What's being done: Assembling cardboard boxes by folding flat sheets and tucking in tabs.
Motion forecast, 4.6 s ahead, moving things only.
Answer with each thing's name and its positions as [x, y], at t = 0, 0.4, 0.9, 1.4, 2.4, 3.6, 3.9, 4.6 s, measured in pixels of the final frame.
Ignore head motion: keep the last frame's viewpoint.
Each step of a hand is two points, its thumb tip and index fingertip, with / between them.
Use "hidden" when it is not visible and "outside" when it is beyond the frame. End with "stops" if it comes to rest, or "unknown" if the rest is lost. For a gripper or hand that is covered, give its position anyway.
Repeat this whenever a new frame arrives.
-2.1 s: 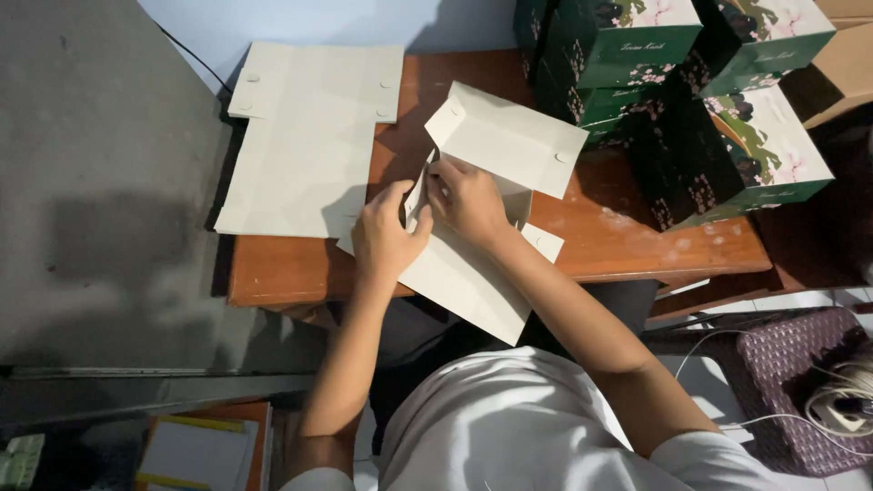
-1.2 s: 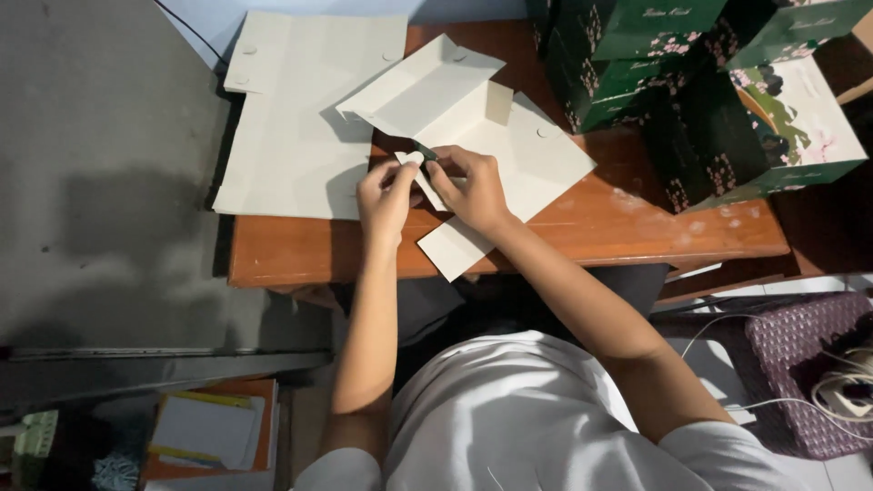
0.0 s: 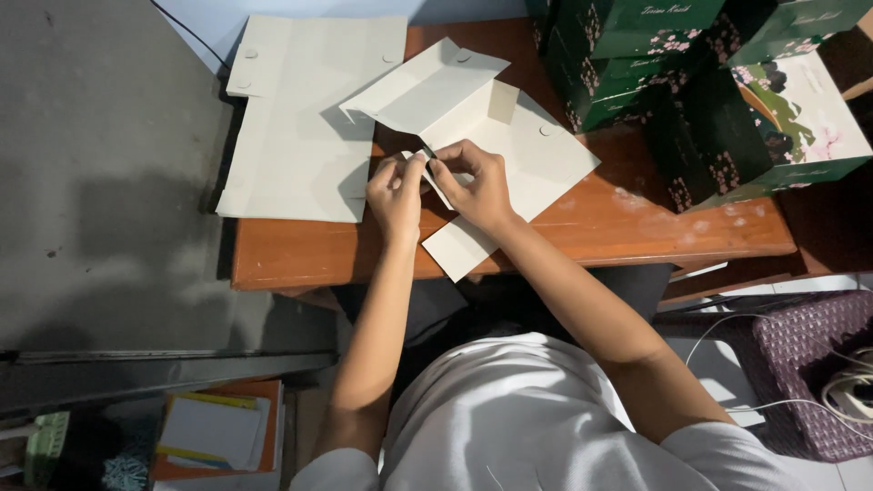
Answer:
white and green folding cardboard box: [473, 143] [472, 143] [473, 142] [474, 145] [476, 142] [470, 184] [463, 181] [463, 189]
left hand: [422, 159]/[418, 179] [420, 159]/[416, 178] [429, 159]/[426, 180] [424, 164]/[419, 180] [413, 161]/[413, 159] [480, 142]/[489, 103] [475, 128]/[485, 130] [469, 123]/[474, 129]
right hand: [436, 163]/[435, 159] [434, 164]/[433, 153] [438, 158]/[435, 155] [444, 155]/[437, 158] [439, 156]/[431, 146] [506, 135]/[522, 96] [500, 138]/[515, 112] [494, 151]/[511, 119]

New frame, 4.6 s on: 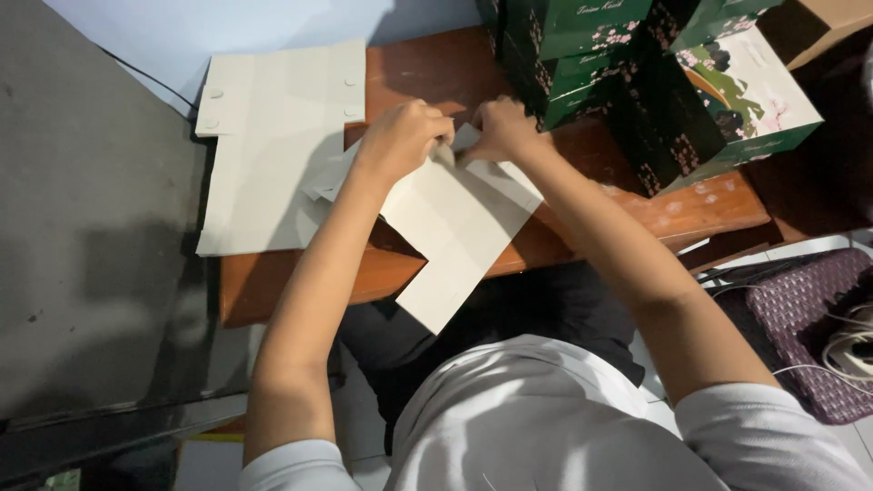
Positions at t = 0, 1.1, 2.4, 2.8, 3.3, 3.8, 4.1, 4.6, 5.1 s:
white and green folding cardboard box: [436, 202] [423, 211] stops
right hand: [462, 161]/[475, 128] [448, 138]/[450, 141] [450, 144]/[452, 152] [450, 148]/[451, 155] [448, 148]/[450, 157] [452, 145]/[455, 154] [453, 150]/[455, 157] [452, 151]/[468, 158] [447, 141]/[464, 161]

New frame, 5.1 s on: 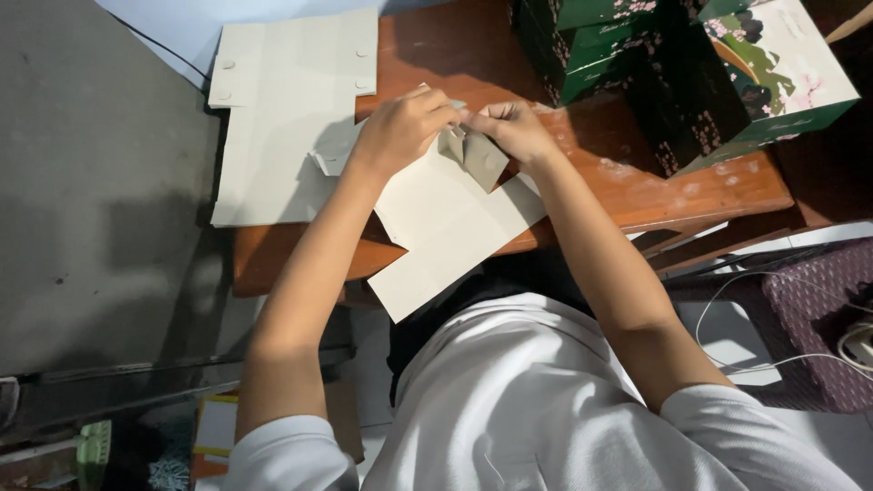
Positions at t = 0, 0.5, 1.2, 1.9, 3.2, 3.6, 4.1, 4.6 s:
white and green folding cardboard box: [431, 194] [431, 196] [444, 201] [443, 202] [445, 201] [444, 203] [452, 205] [458, 188]
left hand: [446, 119]/[458, 119] [427, 116]/[442, 124] [444, 110]/[442, 116] [435, 104]/[447, 115] [452, 139]/[442, 126] [450, 137]/[448, 126] stops
right hand: [459, 114]/[476, 135] [457, 124]/[481, 148] [471, 131]/[467, 140] [457, 139]/[464, 136] [463, 136]/[465, 137] [469, 134]/[467, 132] [461, 142]/[481, 118] [505, 174]/[564, 110]

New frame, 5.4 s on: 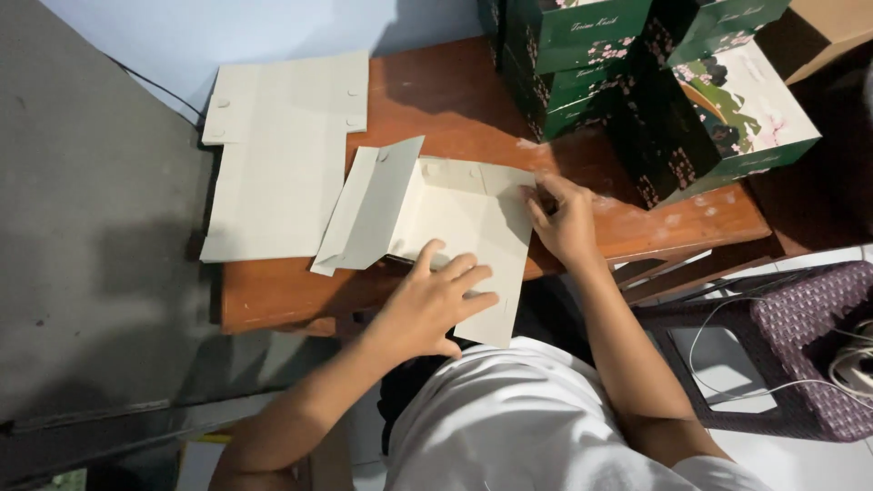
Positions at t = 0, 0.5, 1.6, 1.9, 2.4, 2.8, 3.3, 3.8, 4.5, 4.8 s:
white and green folding cardboard box: [443, 218] [436, 220] [437, 222] [431, 216] [429, 207] [433, 201] [449, 196] [444, 197] stops
left hand: [456, 355]/[490, 298] [472, 282]/[470, 277] [420, 280]/[415, 272] [431, 287]/[433, 260] [414, 251]/[413, 255] [479, 294]/[471, 241] [509, 268]/[489, 235] [476, 246]/[493, 235] [500, 249]/[488, 245] [504, 252]/[491, 255]
right hand: [528, 195]/[534, 198] [519, 194]/[528, 202] [510, 196]/[483, 136] [502, 179]/[469, 137] [498, 169]/[472, 147] [491, 175]/[484, 167] [484, 247]/[494, 223] [515, 220]/[511, 232] [506, 237]/[505, 246] [505, 239]/[502, 251]

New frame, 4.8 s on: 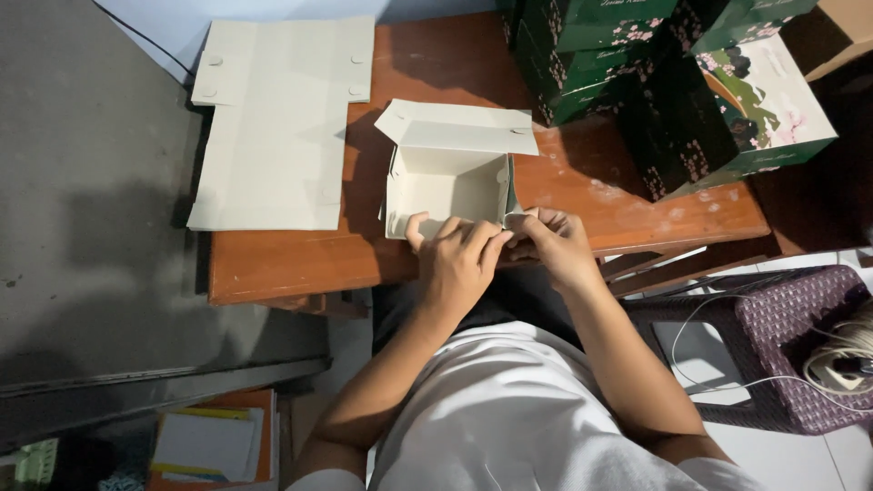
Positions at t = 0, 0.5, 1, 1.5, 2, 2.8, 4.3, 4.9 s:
white and green folding cardboard box: [449, 180] [444, 186] [435, 180] [444, 178] [453, 173] [456, 176] [456, 171] [466, 153]
left hand: [514, 234]/[500, 237] [499, 239]/[495, 243] [507, 231]/[488, 224] [488, 243]/[478, 238] [473, 239]/[471, 249] [424, 176]/[402, 152] [390, 175]/[378, 168] [431, 218]/[436, 215]
right hand: [510, 222]/[506, 234] [503, 222]/[498, 232] [519, 239]/[498, 224] [485, 217]/[480, 213] [488, 230]/[495, 229] [486, 237]/[486, 232] [476, 254]/[487, 229] [456, 232]/[450, 217]

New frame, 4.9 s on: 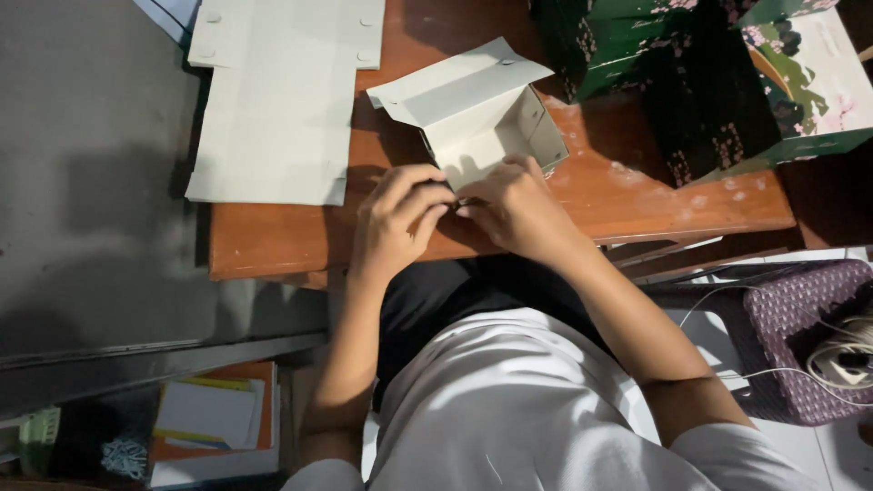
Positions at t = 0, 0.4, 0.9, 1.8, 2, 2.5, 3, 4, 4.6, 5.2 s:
white and green folding cardboard box: [484, 130] [481, 131] [480, 130] [480, 132] [476, 134] [469, 133] [467, 136] [464, 141] [467, 142] [460, 149]
left hand: [445, 199]/[451, 196] [438, 188]/[438, 202] [441, 192]/[443, 205] [449, 199]/[451, 208] [444, 195]/[450, 212] [448, 206]/[455, 217] [449, 201]/[456, 216] [447, 218]/[455, 231] [450, 207]/[457, 221] [450, 219]/[463, 218]
right hand: [468, 213]/[463, 198] [462, 207]/[463, 196] [465, 204]/[468, 196] [468, 212]/[475, 212] [471, 213]/[476, 212] [471, 212]/[476, 212] [469, 216]/[473, 212] [469, 206]/[463, 200] [462, 215]/[477, 221] [469, 219]/[475, 225]

